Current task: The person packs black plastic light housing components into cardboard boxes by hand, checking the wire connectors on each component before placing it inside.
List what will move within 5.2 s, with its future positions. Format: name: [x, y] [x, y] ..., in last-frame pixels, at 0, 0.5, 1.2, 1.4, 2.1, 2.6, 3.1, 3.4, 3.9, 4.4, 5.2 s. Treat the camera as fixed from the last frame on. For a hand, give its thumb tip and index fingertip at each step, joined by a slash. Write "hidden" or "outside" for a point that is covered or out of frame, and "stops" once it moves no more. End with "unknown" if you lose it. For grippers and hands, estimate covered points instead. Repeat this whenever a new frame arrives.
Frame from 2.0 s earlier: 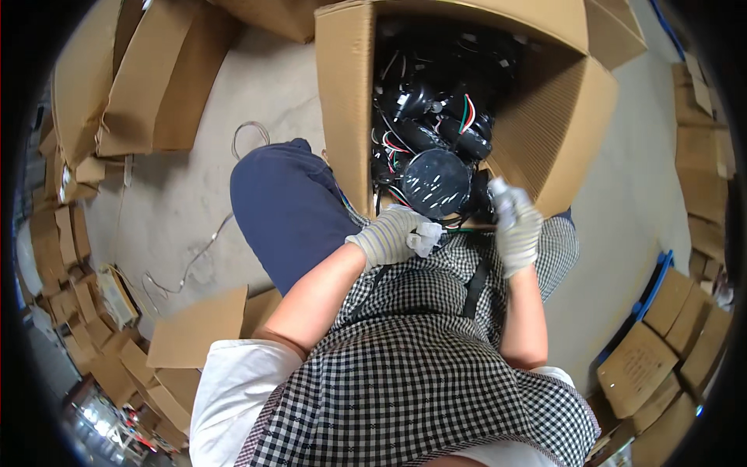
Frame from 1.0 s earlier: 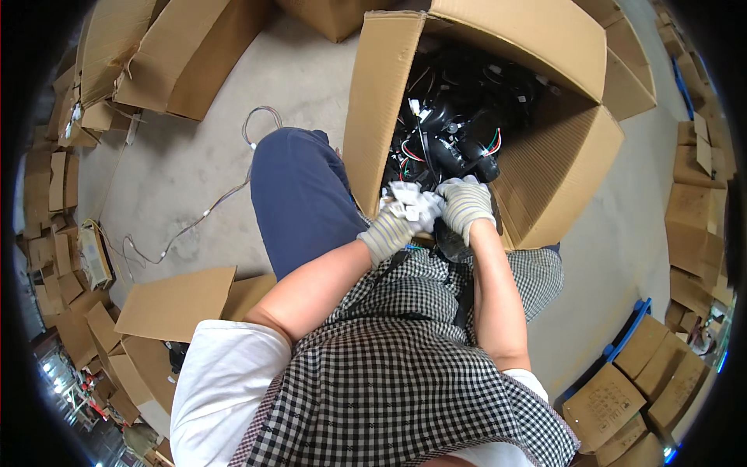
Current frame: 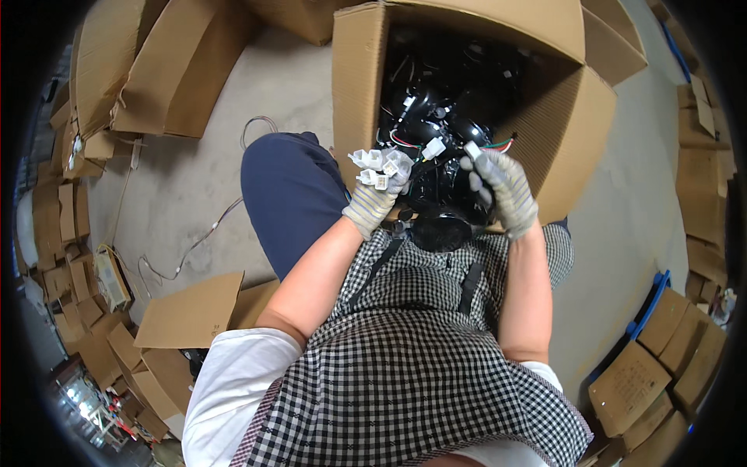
bunch of black light housings with wires and white plugs: [438, 175] [438, 184] [440, 184] [440, 182] [436, 179] [450, 180] [464, 192] [484, 213] [446, 99] [459, 12] outside
white test connector with green wire: [479, 159] [468, 180] [465, 194] [466, 192] [450, 184] [470, 180] [499, 208] [562, 201] [536, 300] [480, 209] [449, 192]
left hand: [411, 170]/[407, 169] [398, 177]/[409, 175] [417, 176]/[406, 180] [417, 177]/[403, 178] [406, 169]/[403, 168] [436, 164]/[432, 163] [464, 185]/[468, 175] [527, 137]/[515, 120] outside unknown
right hand: [477, 158]/[466, 170] [474, 176]/[476, 191] [463, 195]/[464, 204] [464, 197]/[466, 203] [448, 187]/[447, 195] [464, 179]/[460, 186] [496, 206]/[486, 208] [565, 213]/[542, 202] [565, 303]/[538, 308] [482, 214]/[470, 206] [454, 189]/[444, 195]

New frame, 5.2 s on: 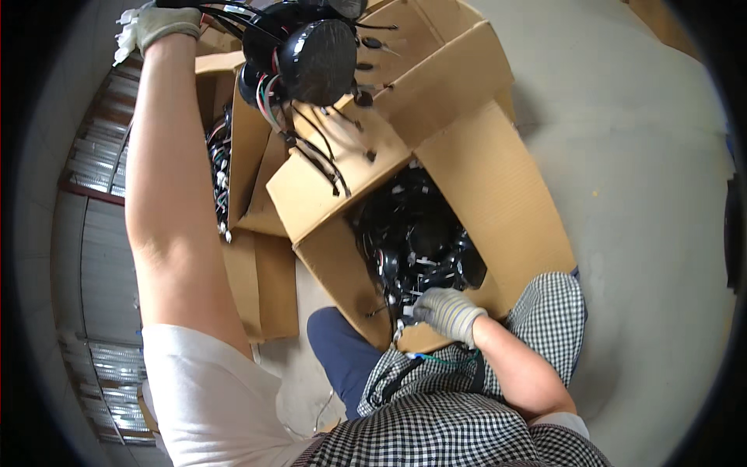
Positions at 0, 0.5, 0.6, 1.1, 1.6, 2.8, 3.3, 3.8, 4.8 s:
bunch of black light housings with wires and white plugs: [301, 56] [371, 81] [374, 81] hidden hidden hidden hidden hidden hidden
white test connector with green wire: [416, 312] [412, 317] [415, 311] [441, 341] [464, 326] [427, 348] [442, 368] [435, 372] [422, 378]
bunch of black light housings with wires and white plugs: hidden hidden hidden [395, 257] [395, 257] [400, 319] [411, 310] [413, 309] [416, 318]
left hand: [186, 3]/[156, 5] [370, 87]/[378, 76] [373, 89]/[388, 77] [413, 277]/[405, 268] [396, 220]/[382, 221] [421, 360]/[422, 337] [437, 372]/[437, 367] [432, 382]/[430, 376] [419, 390]/[427, 381]
right hand: [411, 311]/[420, 313] [416, 321]/[415, 315] [422, 323]/[419, 316] [448, 338]/[451, 338] [457, 328]/[469, 323] [425, 348]/[431, 356] [445, 368]/[454, 366] [448, 367]/[454, 367] [426, 376]/[435, 374]

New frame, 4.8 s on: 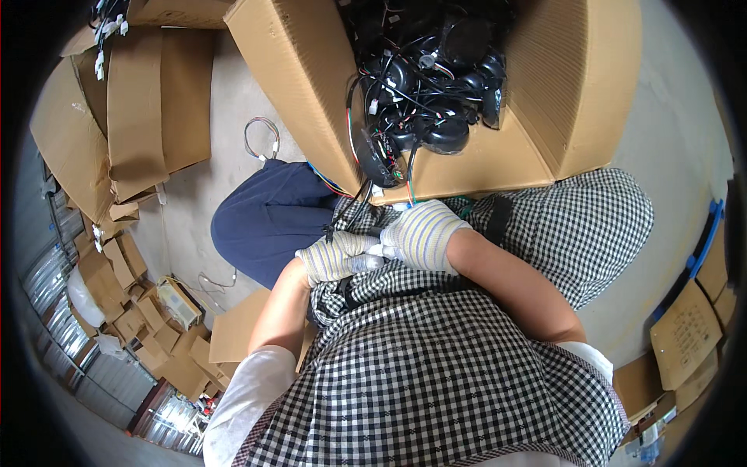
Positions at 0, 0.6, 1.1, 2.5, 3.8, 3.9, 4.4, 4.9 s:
white test connector with green wire: [385, 250] [408, 198] [441, 111] [431, 225] [426, 225] [426, 224] [424, 221] [428, 210]
bunch of black light housings with wires and white plugs: [378, 158] [386, 157] [395, 148] [424, 138] stops
left hand: [378, 266]/[386, 253] [385, 264]/[396, 249] [392, 235]/[408, 234] [409, 234]/[418, 221] [406, 230]/[413, 216] stops
right hand: [394, 248]/[403, 246] [428, 191]/[423, 192] [440, 118]/[444, 116] [438, 230]/[435, 241] [430, 228]/[432, 239] [431, 230]/[430, 239] [428, 229]/[426, 237] [435, 218]/[431, 220]

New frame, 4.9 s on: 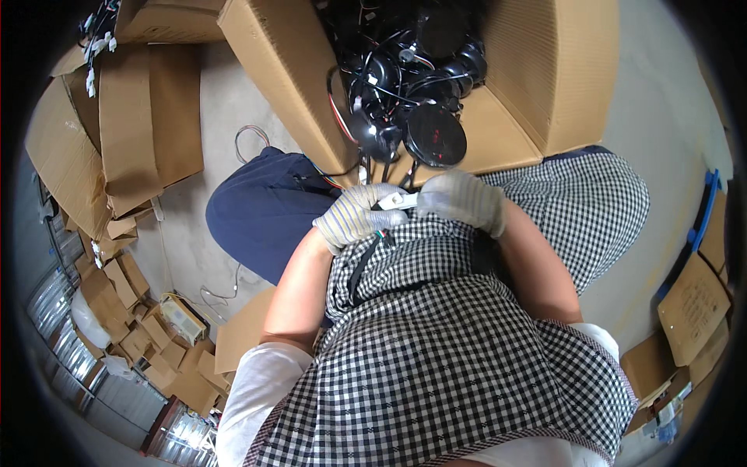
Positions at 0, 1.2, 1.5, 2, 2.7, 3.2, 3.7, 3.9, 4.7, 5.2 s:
white test connector with green wire: [419, 200] [416, 149] [400, 93] [439, 201] [421, 231] [422, 230] [422, 233] [476, 140] [405, 20] [391, 167]
bunch of black light housings with wires and white plugs: [409, 134] [386, 116] [364, 111] [393, 154] [404, 157] [399, 160] [402, 157] [400, 155] [362, 104] [396, 110]
left hand: [405, 221]/[409, 205] [306, 179]/[343, 127] [303, 213]/[338, 148] [376, 221]/[395, 199] [393, 235]/[388, 248] [396, 229]/[384, 245] [399, 239]/[392, 241] [377, 232]/[382, 218] [365, 123]/[386, 125] [330, 110]/[352, 94]
right hand: [427, 207]/[423, 210] [421, 153]/[420, 147] [414, 112]/[408, 102] [440, 207]/[433, 213] [429, 233]/[436, 229] [425, 235]/[433, 231] [426, 236]/[433, 233] [477, 149]/[475, 145] [410, 22]/[411, 19] [403, 172]/[404, 167]

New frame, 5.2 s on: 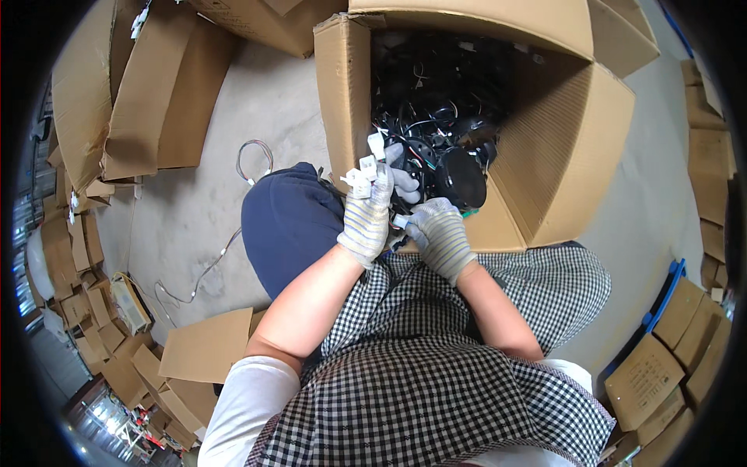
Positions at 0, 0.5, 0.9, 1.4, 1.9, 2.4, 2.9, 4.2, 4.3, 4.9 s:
white test connector with green wire: [404, 223] [464, 215] [447, 236] [422, 245] [509, 126] [446, 103] [440, 110] [452, 194] [462, 218] [519, 242]
bunch of black light housings with wires and white plugs: [430, 177] [429, 175] [437, 181] [438, 185] [430, 178] [417, 173] [420, 167] [433, 140] [430, 148] [435, 166]
left hand: [387, 164]/[397, 150] [422, 227]/[430, 222] [433, 232]/[415, 248] [418, 234]/[404, 244] [426, 231]/[440, 212] [436, 223]/[436, 221] [435, 225]/[438, 217] [433, 194]/[440, 179] [447, 215]/[454, 191] [452, 238]/[469, 223]
right hand: [414, 231]/[415, 227] [472, 219]/[462, 221] [457, 237]/[453, 224] [433, 249]/[435, 244] [510, 131]/[510, 124] [445, 120]/[445, 106] [439, 124]/[436, 105] [454, 197]/[454, 197] [456, 222]/[453, 218] [522, 247]/[506, 252]

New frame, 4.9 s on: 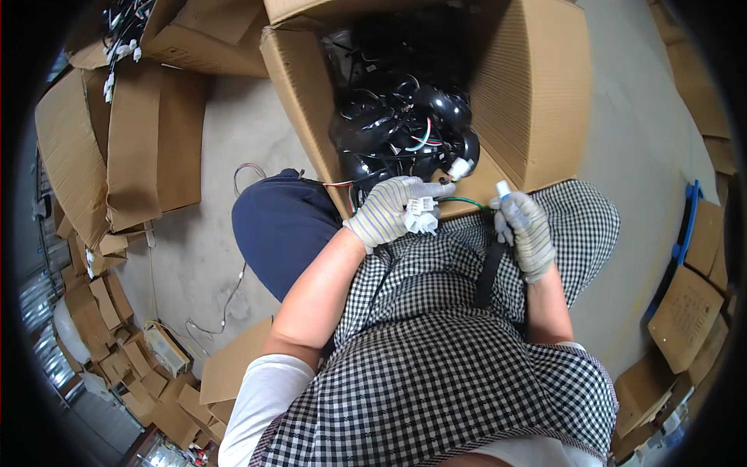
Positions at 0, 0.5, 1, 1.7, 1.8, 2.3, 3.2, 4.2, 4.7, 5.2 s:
white test connector with green wire: [505, 195] [475, 183] [493, 198] [482, 247] [480, 248] [475, 252] [490, 194] [500, 240] [494, 228] [489, 226]
bunch of black light housings with wires and white plugs: [403, 142] [411, 143] [410, 145] [402, 147] [401, 148] [405, 153] [398, 144] [456, 119] hidden hidden
left hand: [437, 205]/[450, 188] [445, 233]/[454, 220] [447, 226]/[445, 214] [432, 259]/[435, 249] [430, 262]/[435, 254] [423, 269]/[436, 258] [463, 207]/[454, 206] unknown
right hand: [509, 198]/[496, 209] [479, 187]/[465, 194] [494, 201]/[495, 195] [483, 248]/[485, 251] [482, 247]/[483, 249] [477, 248]/[477, 250] [493, 192]/[499, 207] [522, 238]/[500, 243] [504, 222]/[486, 231] [494, 220]/[478, 223]

